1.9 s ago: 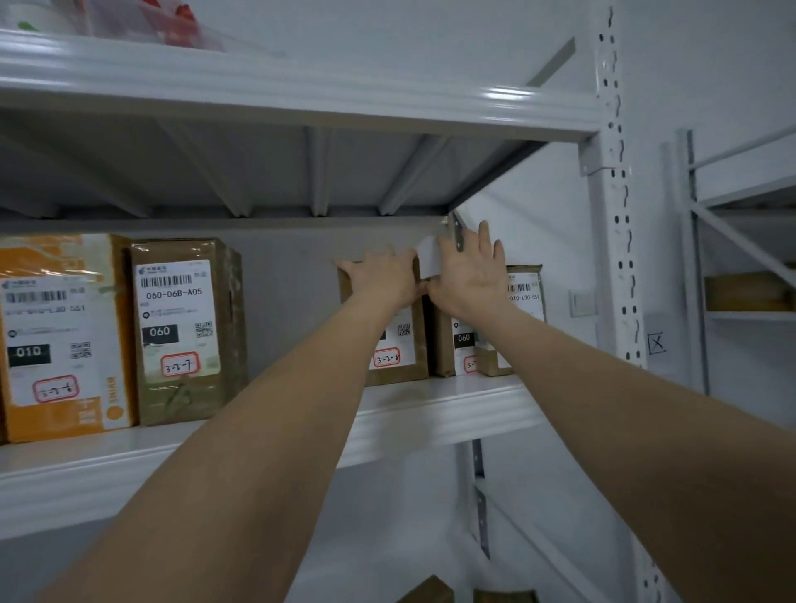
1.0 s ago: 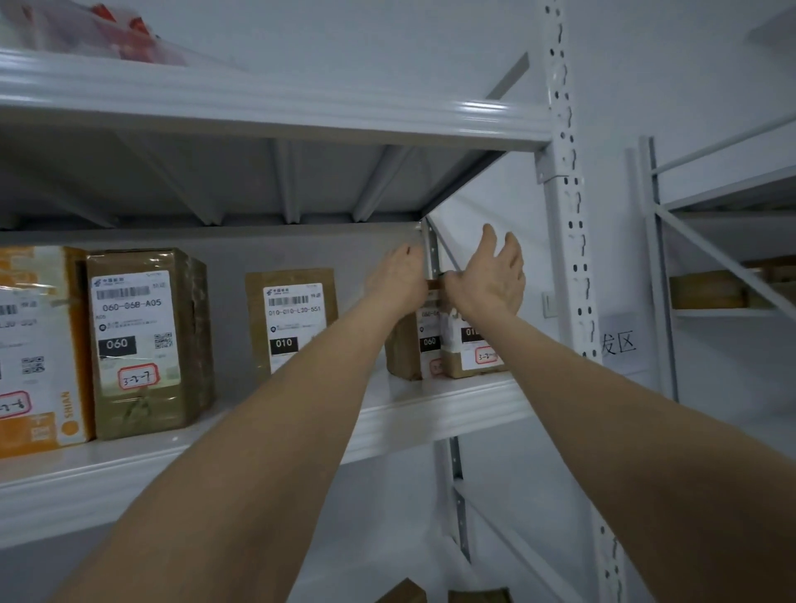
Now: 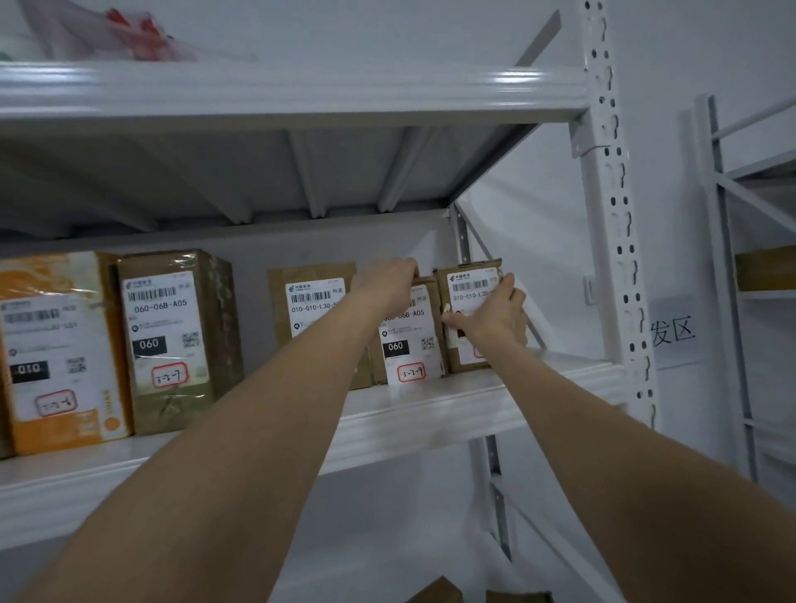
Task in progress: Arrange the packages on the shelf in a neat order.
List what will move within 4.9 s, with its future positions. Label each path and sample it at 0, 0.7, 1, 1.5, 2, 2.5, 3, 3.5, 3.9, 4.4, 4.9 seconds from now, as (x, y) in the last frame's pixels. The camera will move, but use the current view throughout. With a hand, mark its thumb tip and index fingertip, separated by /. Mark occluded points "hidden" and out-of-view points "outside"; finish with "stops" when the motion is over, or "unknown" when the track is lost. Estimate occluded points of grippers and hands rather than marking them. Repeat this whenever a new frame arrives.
brown 010 box marked 3-2-8: (316, 318) (305, 332) (301, 334) (306, 335) (281, 338) (271, 324) (271, 324) (276, 336) stops
brown 060 box marked 3-2-9: (408, 333) (387, 331) (387, 331) (387, 331) (387, 331) (362, 337) (364, 338) (369, 335) (362, 338) stops
small brown 010 box marked 3-2-10: (473, 313) (461, 315) (456, 315) (446, 316) (423, 320) stops
left hand: (401, 295)/(410, 273) (350, 293)/(342, 246) (319, 303)/(328, 249) (339, 298)/(327, 259) (312, 308)/(307, 258) (363, 288)/(356, 276) (357, 281)/(361, 275) (359, 272)/(343, 241) (351, 292)/(334, 282) (334, 284)/(315, 250) (304, 258)/(298, 257)
right hand: (443, 314)/(511, 273) (434, 299)/(498, 296) (430, 304)/(492, 295) (421, 308)/(481, 294) (399, 321)/(457, 298) (404, 316)/(469, 289) (409, 316)/(454, 294) (408, 306)/(459, 291) (408, 293)/(452, 296) (421, 316)/(451, 300) (413, 316)/(447, 299)

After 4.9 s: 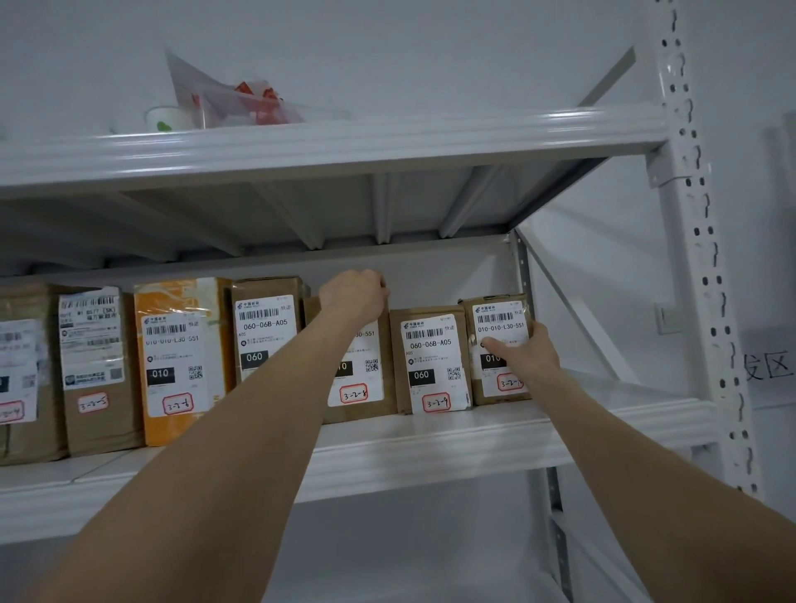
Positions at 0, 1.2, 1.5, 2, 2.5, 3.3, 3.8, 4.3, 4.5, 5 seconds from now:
left hand: (383, 283)/(376, 282) (408, 314)/(382, 283) (407, 314)/(378, 283) (391, 314)/(369, 277) (293, 407)/(278, 370) outside outside outside outside outside
right hand: (482, 341)/(516, 325) (486, 325)/(514, 324) (482, 331)/(513, 325) (473, 334)/(527, 307) (346, 384)/(373, 336) outside outside outside outside outside

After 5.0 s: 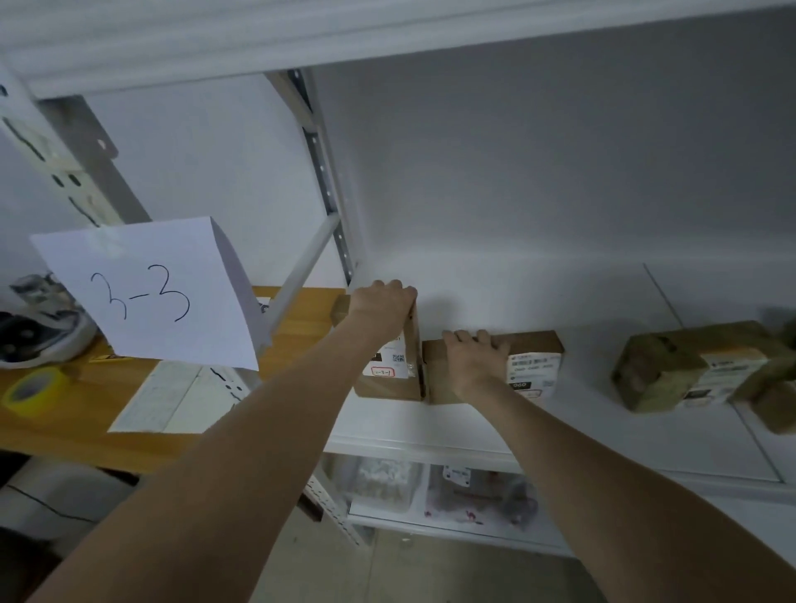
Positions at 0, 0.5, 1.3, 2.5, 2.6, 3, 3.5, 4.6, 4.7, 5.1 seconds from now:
upright slim brown 060 box: (386, 352) (368, 350) (354, 348) (379, 335) (379, 336) (369, 333) stops
long flat brown box: (493, 367) (467, 370) (463, 374) (473, 353) (474, 352) (479, 355) (474, 353) (465, 354) stops
tape-wrapped box with orange-edged label: (699, 366) (699, 366) (699, 366) (699, 366) (699, 366) (699, 366) (648, 364) (609, 363) stops
tiny brown box with white label: (779, 405) (779, 405) (779, 405) (779, 405) (779, 405) (779, 405) (779, 405) (779, 405) (779, 405) outside
left hand: (389, 320)/(402, 296) (370, 320)/(385, 301) (497, 371)/(510, 320) (379, 302)/(387, 283) (381, 310)/(391, 282) (500, 330)/(513, 294) (508, 340)/(524, 321) (637, 354)/(649, 319) (666, 371)/(679, 324) (688, 386)/(676, 377)
right hand: (462, 369)/(446, 327) (455, 369)/(450, 335) (562, 383)/(575, 307) (482, 344)/(458, 318) (481, 347)/(459, 316) (549, 357)/(556, 298) (606, 377)/(594, 327) (720, 388)/(719, 333) (728, 402)/(721, 346) outside/(795, 380)

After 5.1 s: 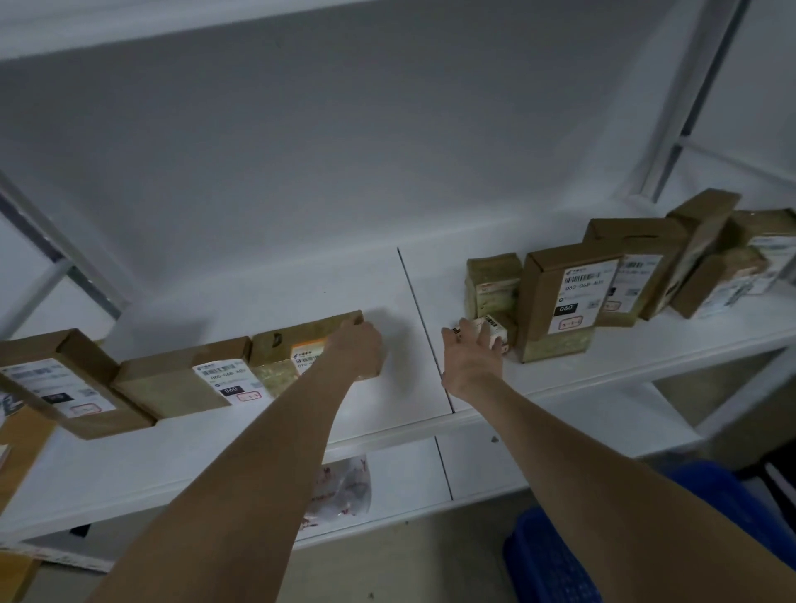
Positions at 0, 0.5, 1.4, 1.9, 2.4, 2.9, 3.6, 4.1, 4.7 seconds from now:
tiny brown box with white label: (480, 336) (420, 337) (401, 334) (394, 338) (384, 336) stops
small box with yellow-green tape: (494, 288) (494, 288) (494, 288) (494, 288) (497, 302) (459, 313) (454, 317) (453, 321) (441, 310)
tall brown 060 box: (566, 301) (566, 301) (566, 301) (550, 302) (546, 308) (520, 305) (509, 289) (509, 292) (536, 288)
left hand: (368, 357)/(368, 351) (351, 368)/(342, 306) (413, 331)/(414, 298) (463, 319)/(466, 292) (491, 302)/(488, 253) (453, 318)/(440, 276) (449, 320)/(451, 272) (456, 329)/(450, 276) (576, 255)/(577, 231)
right hand: (450, 372)/(449, 329) (425, 352)/(416, 308) (451, 355)/(439, 321) (505, 291)/(496, 238) (540, 282)/(535, 240) (514, 284)/(503, 243) (518, 260)/(490, 232) (517, 258)/(489, 231) (630, 281)/(615, 235)

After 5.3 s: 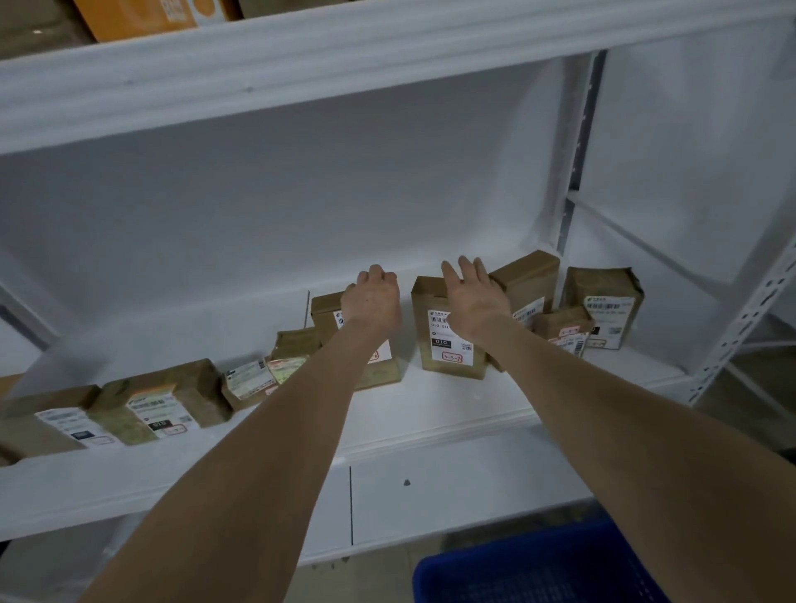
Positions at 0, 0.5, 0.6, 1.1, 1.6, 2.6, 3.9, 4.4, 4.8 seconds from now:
brown 010 box with slotted lid: (450, 328) (429, 327) stops
tall brown 010 box: (526, 296) (526, 296) (526, 296) (526, 296) (520, 310) (489, 314) stops
left hand: (381, 302)/(386, 270) (358, 308)/(367, 284) (359, 307)/(366, 284) (410, 291)/(407, 258) (442, 301)/(448, 279) (443, 306)/(448, 277) (522, 406)/(521, 372) (550, 375)/(548, 347) (564, 333)/(559, 287)
right hand: (458, 313)/(449, 255) (424, 305)/(403, 278) (418, 307)/(395, 280) (438, 296)/(429, 253) (521, 296)/(496, 256) (477, 309)/(464, 256) (561, 421)/(543, 381) (583, 394)/(561, 359) (606, 312)/(594, 265)

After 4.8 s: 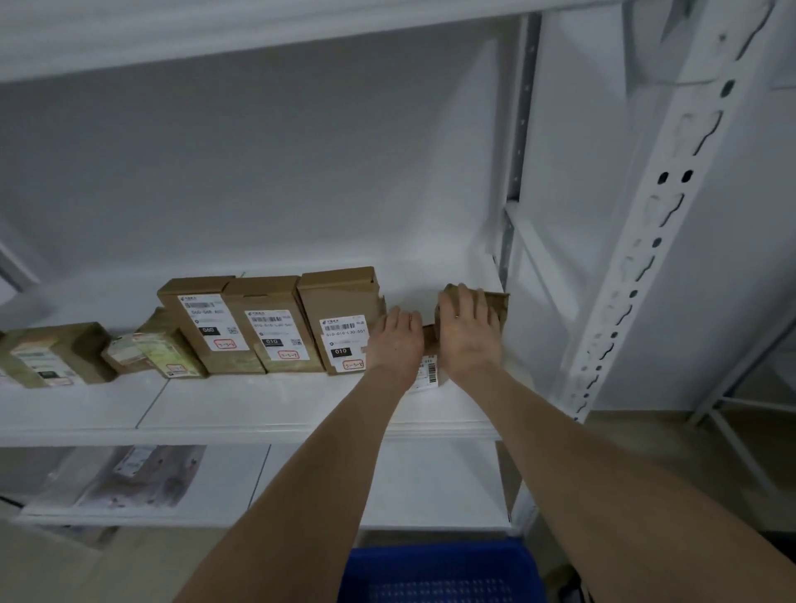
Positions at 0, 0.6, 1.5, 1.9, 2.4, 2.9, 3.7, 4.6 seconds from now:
tiny brown box with white label: (126, 353) (126, 353) (126, 353) (126, 353) (126, 353) (126, 353) (133, 346) (72, 354)
small box with yellow-green tape: (169, 346) (169, 346) (169, 346) (169, 346) (169, 346) (169, 346) (174, 332) (147, 332)
small brown box with barcode label: (415, 357) (417, 334) (407, 331) stops
left hand: (404, 353)/(411, 304) (412, 326)/(419, 302) (409, 349)/(419, 310) (389, 364)/(397, 322) (256, 407)/(265, 365) (109, 412)/(132, 376) (129, 355)/(135, 319) (57, 364)/(78, 331)
right hand: (450, 338)/(446, 286) (462, 335)/(464, 299) (439, 341)/(439, 307) (441, 355)/(429, 300) (339, 393)/(327, 335) (180, 410)/(187, 366) (116, 355)/(139, 321) (88, 365)/(91, 322)

